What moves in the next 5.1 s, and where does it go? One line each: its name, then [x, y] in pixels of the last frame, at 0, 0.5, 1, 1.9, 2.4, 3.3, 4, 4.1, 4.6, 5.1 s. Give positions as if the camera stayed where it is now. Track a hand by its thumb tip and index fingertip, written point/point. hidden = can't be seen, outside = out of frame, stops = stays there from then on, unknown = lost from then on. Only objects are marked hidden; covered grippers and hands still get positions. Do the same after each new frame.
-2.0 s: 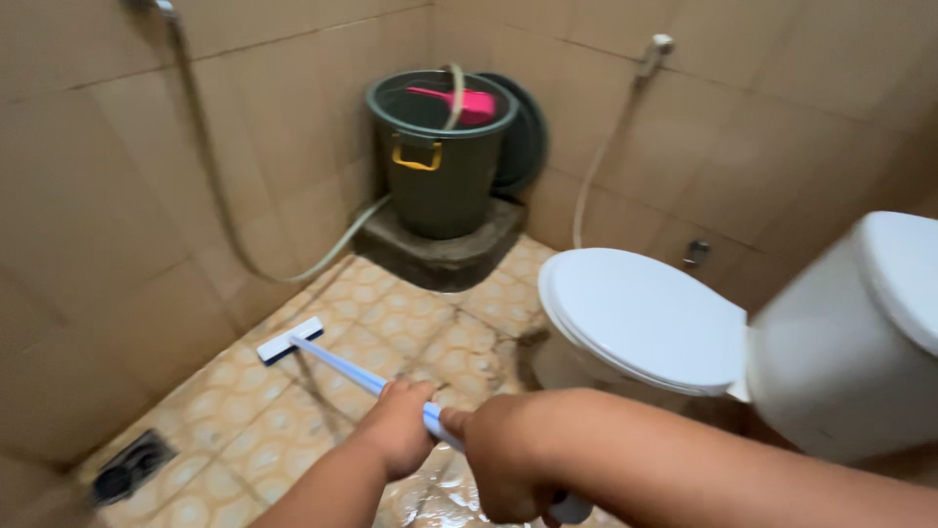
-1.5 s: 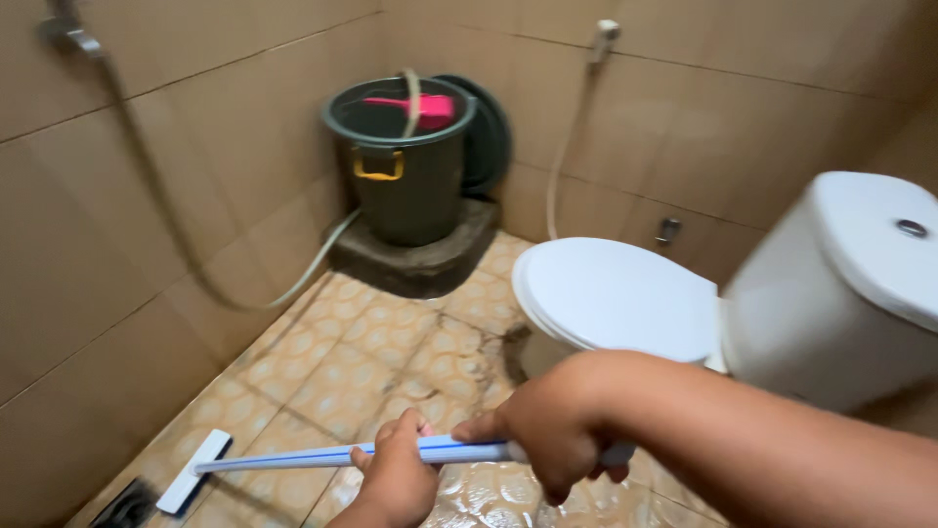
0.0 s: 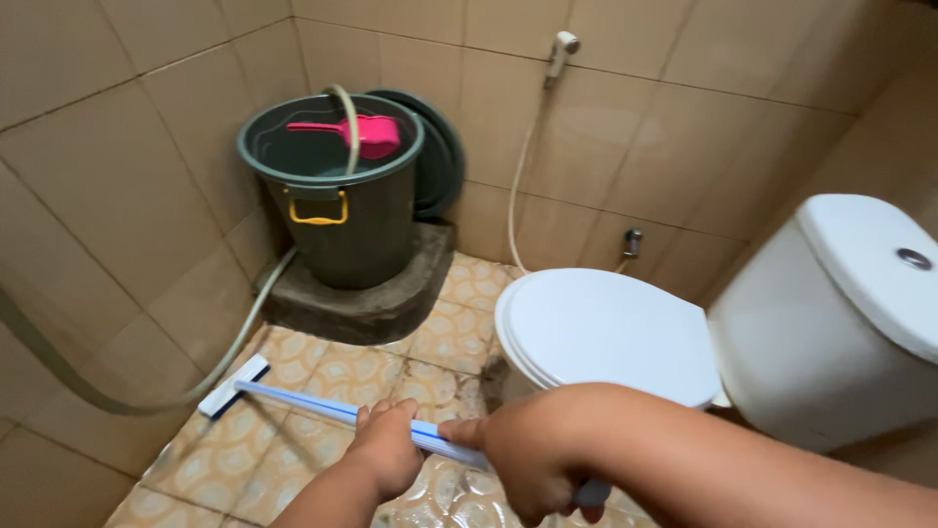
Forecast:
blue and white long-handled scrub brush: [352, 415] [605, 502] outside outside outside outside outside outside outside [443, 406]
left hand: [430, 447]/[416, 427] [695, 506]/[669, 492] outside outside outside outside outside outside outside [533, 404]/[504, 418]
right hand: [547, 515]/[442, 428] outside/[798, 515] outside outside outside outside outside outside outside [695, 522]/[577, 441]

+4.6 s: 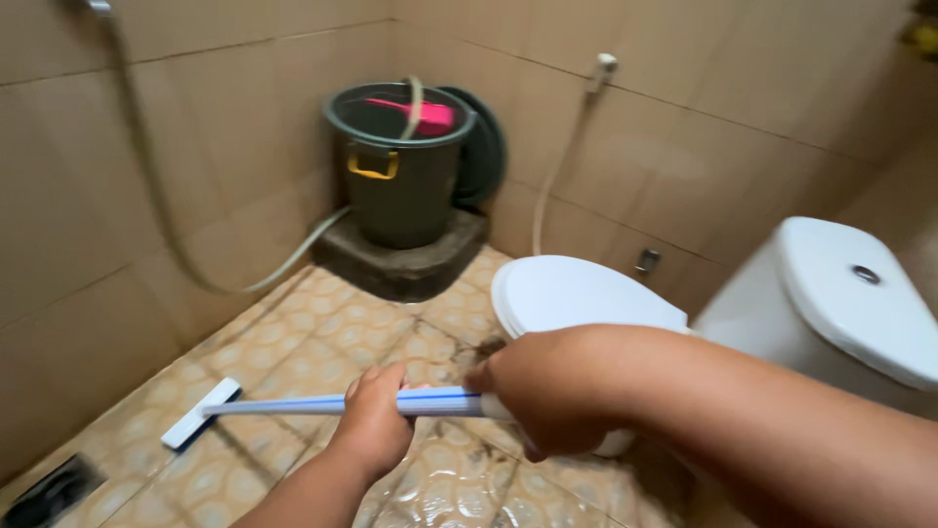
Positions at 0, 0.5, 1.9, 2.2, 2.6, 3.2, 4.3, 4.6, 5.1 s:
blue and white long-handled scrub brush: [339, 403] [432, 285] [381, 219] [307, 206] [385, 125] [326, 135] [233, 150] [263, 154] [283, 147]
left hand: [421, 392]/[404, 392] [505, 315]/[480, 322] [367, 252]/[370, 256] [287, 240]/[283, 246] [362, 170]/[372, 158] [327, 170]/[328, 155] [239, 212]/[238, 209] [242, 205]/[257, 198] [265, 190]/[275, 182]
right hand: [546, 456]/[476, 404] [586, 365]/[524, 321] [520, 29]/[526, 78] outside/[539, 17] outside outside outside outside outside

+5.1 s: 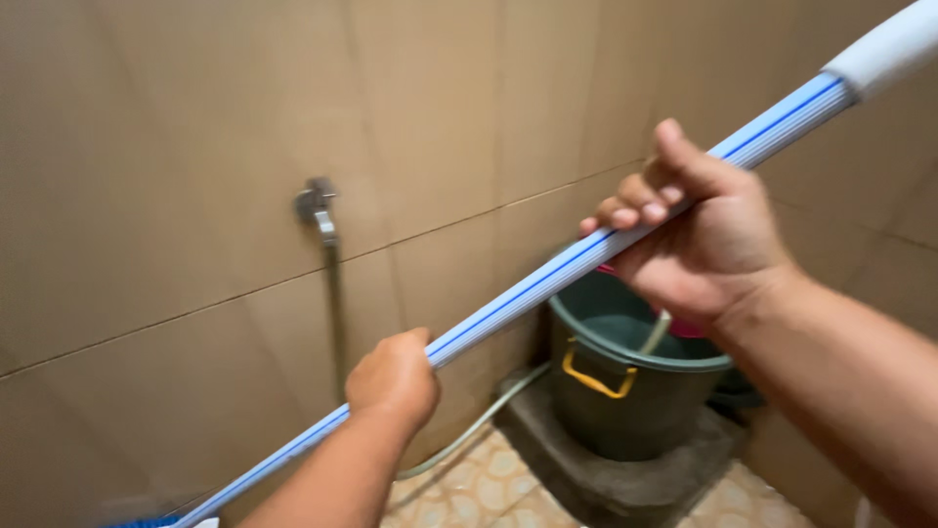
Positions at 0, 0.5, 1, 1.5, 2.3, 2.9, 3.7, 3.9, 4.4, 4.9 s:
blue and white long-handled scrub brush: [438, 353] [300, 399] [372, 337] [447, 299] [624, 317] [633, 332] [699, 183] [733, 126] [708, 83] [662, 154]
left hand: [415, 369]/[429, 359] [312, 408]/[330, 391] [381, 355]/[391, 332] [440, 323]/[452, 300] [607, 344]/[613, 340] [615, 363]/[626, 361] [678, 216]/[691, 197] [713, 160]/[723, 136] [699, 112]/[707, 88] [656, 184]/[666, 168]
right hand: [668, 115]/[687, 196] [383, 132]/[426, 212] outside/[577, 79] [627, 97]/[623, 156] [871, 132]/[905, 187] [857, 139]/[877, 183] outside outside outside [729, 46]/[742, 79]

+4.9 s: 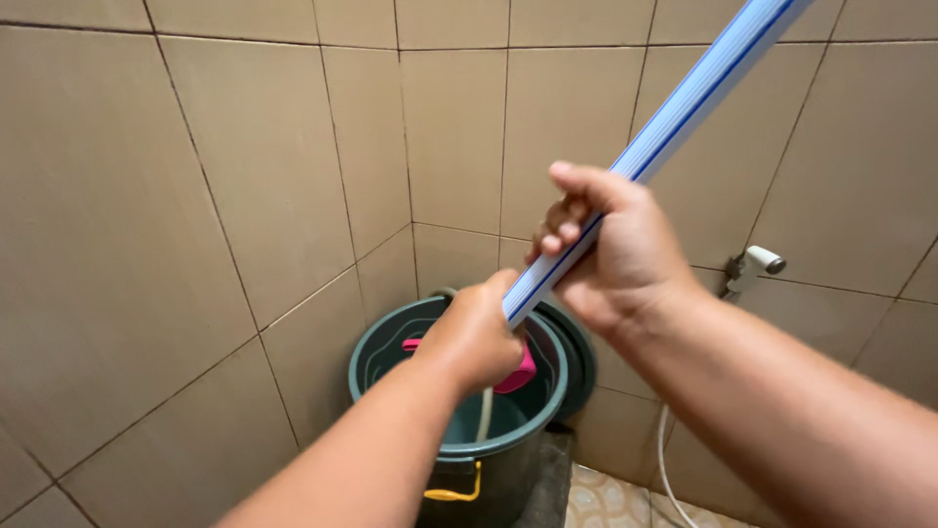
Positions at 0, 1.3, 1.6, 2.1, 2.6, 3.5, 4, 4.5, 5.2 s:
blue and white long-handled scrub brush: [517, 304] outside outside outside outside hidden hidden hidden hidden
left hand: [515, 328]/[519, 302] outside outside outside outside outside outside unknown
right hand: [561, 165]/[593, 208] [872, 503]/outside outside outside unknown

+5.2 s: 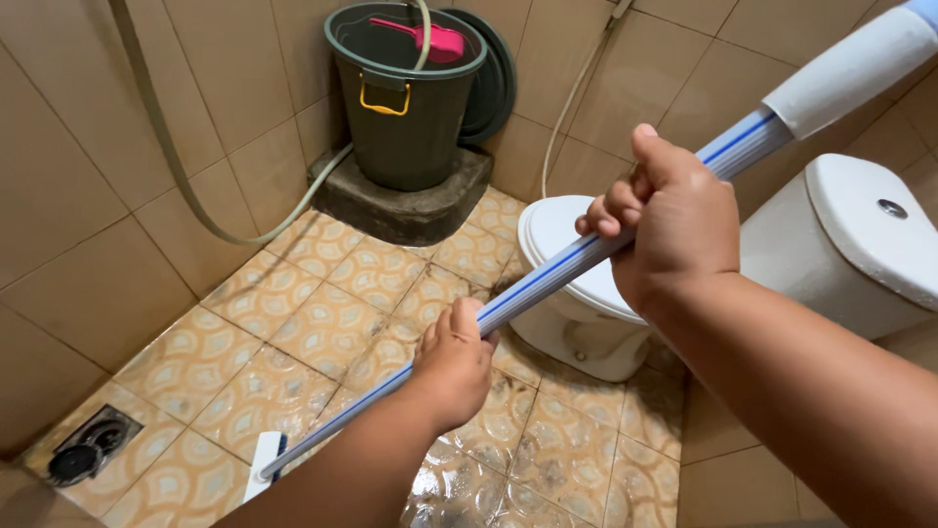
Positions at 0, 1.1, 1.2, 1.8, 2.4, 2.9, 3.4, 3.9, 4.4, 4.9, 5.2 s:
blue and white long-handled scrub brush: [485, 320] [545, 405] [515, 409] [509, 419] [466, 469] [437, 474] [524, 471] [546, 470] outside outside [652, 485]
left hand: [490, 340]/[480, 310] [547, 418]/[521, 398] [518, 421]/[489, 407] [522, 427]/[487, 397] [481, 474]/[448, 424] [450, 464]/[434, 434] [512, 461]/[515, 432] [540, 475]/[530, 430] outside/[635, 462] outside outside/[656, 460]
right hand: [646, 125]/[658, 191] [691, 357]/[669, 394] [634, 381]/[610, 412] [662, 371]/[640, 421] [595, 440]/[563, 470] [488, 508]/[474, 516] [796, 442]/[784, 503] [642, 521]/outside outside outside outside

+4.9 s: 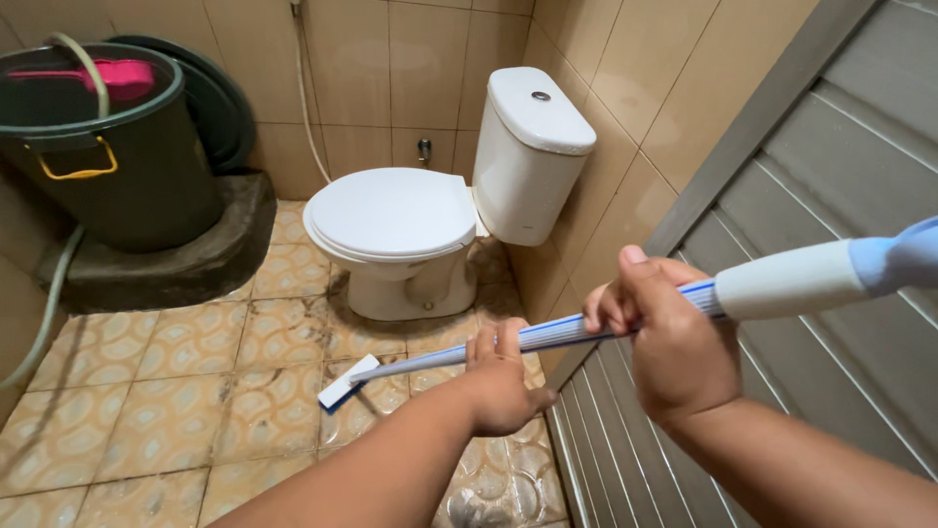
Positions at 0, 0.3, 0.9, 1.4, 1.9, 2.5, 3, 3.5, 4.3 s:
blue and white long-handled scrub brush: [463, 353] [426, 321] [498, 301] [282, 320] [368, 310] [251, 374] [376, 331] [480, 287] [382, 326]
left hand: [552, 397]/[515, 320] [480, 374]/[453, 310] [556, 341]/[540, 289] [319, 347]/[285, 311] [407, 339]/[359, 310] [298, 397]/[247, 367] [410, 358]/[358, 330] [487, 313]/[476, 292] [399, 339]/[388, 343]
right hand: [625, 250]/[623, 309] [505, 302]/[497, 337] [651, 230]/[658, 272] [315, 238]/[335, 283] [437, 152]/[458, 200] [301, 225]/[323, 281] [435, 150]/[466, 202] [587, 135]/[588, 195] [431, 246]/[435, 266]

